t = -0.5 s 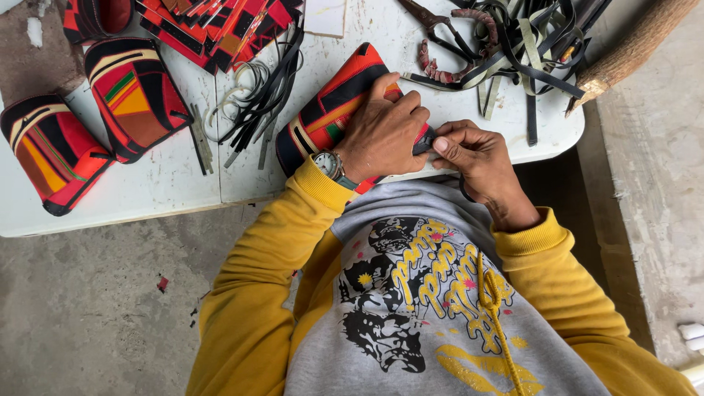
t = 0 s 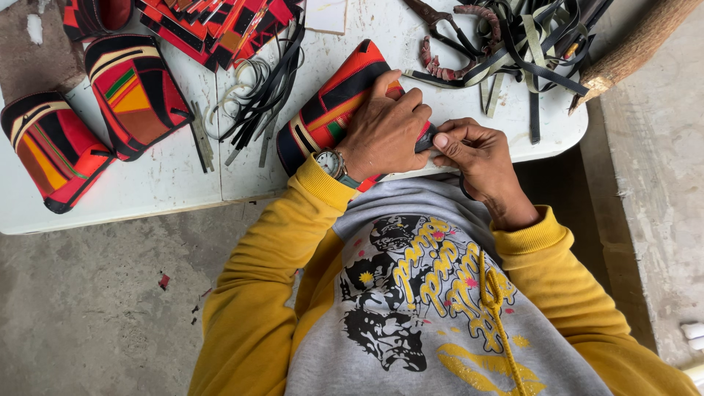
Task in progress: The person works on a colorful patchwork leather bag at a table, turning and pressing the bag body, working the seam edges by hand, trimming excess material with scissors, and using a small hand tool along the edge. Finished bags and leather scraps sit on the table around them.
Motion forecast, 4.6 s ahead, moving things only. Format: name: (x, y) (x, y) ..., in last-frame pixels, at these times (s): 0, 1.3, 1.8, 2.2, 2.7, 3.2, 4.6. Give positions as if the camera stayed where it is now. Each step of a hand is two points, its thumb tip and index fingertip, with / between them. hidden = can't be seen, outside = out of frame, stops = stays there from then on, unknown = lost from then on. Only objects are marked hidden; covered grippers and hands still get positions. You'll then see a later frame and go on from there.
red patchwork leather bag: (344, 113) (397, 86) (393, 87) (393, 87) (370, 94) (341, 115) (375, 62)
scissors with wrapped handles: (448, 33) (448, 33) (448, 33) (448, 33) (448, 33) (448, 33) (436, 17)
black leather edging strip: hidden (479, 111) (474, 115) (471, 111) (428, 119) (379, 166) (426, 84)
left hand: (428, 153)/(417, 123) (435, 115)/(453, 69) (427, 117)/(442, 74) (437, 123)/(440, 77) (406, 143)/(401, 105) (347, 174)/(339, 146) (373, 90)/(381, 77)
right hand: (442, 138)/(438, 143) (502, 109)/(513, 98) (498, 114)/(504, 110) (492, 107)/(498, 108) (436, 112)/(439, 108) (399, 160)/(406, 146) (432, 41)/outside

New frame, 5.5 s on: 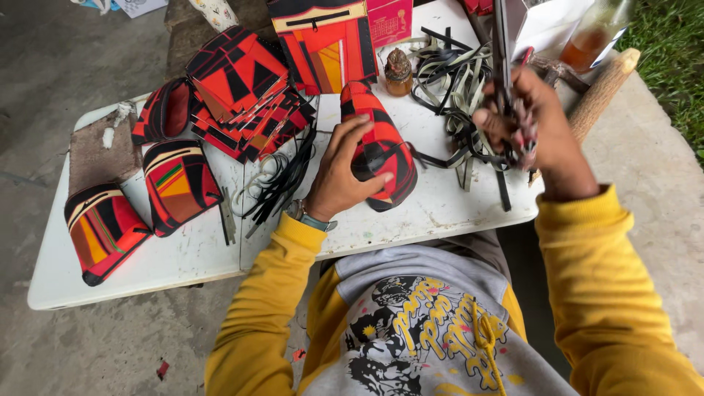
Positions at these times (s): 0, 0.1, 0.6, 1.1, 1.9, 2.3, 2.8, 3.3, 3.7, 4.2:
red patchwork leather bag: (377, 145) (374, 133) (353, 81) (335, 82) (339, 89) (340, 93) (319, 102) (320, 126) (368, 105) (382, 129)
scissors with wrapped handles: (510, 99) (500, 131) (412, 177) (409, 169) (404, 189) (403, 197) (395, 187) (398, 169) (415, 190) (415, 190)
black leather edging strip: (425, 157) (426, 155) (382, 113) (372, 155) (396, 139) hidden hidden hidden hidden hidden
left hand: (389, 178)/(372, 118) (381, 167)/(367, 119) (361, 132)/(327, 80) (352, 137)/(328, 84) (351, 133)/(323, 97) (354, 143)/(320, 101) (339, 146)/(302, 103) (333, 170)/(304, 116) (400, 151)/(394, 87) (326, 186)/(327, 170)
right hand: (478, 120)/(490, 97) (472, 146)/(481, 128) (412, 191)/(419, 164) (411, 187)/(416, 154) (404, 203)/(410, 173) (402, 211)/(403, 182) (390, 194)/(396, 187) (398, 172)/(398, 153) (379, 153)/(393, 85) (470, 103)/(451, 82)

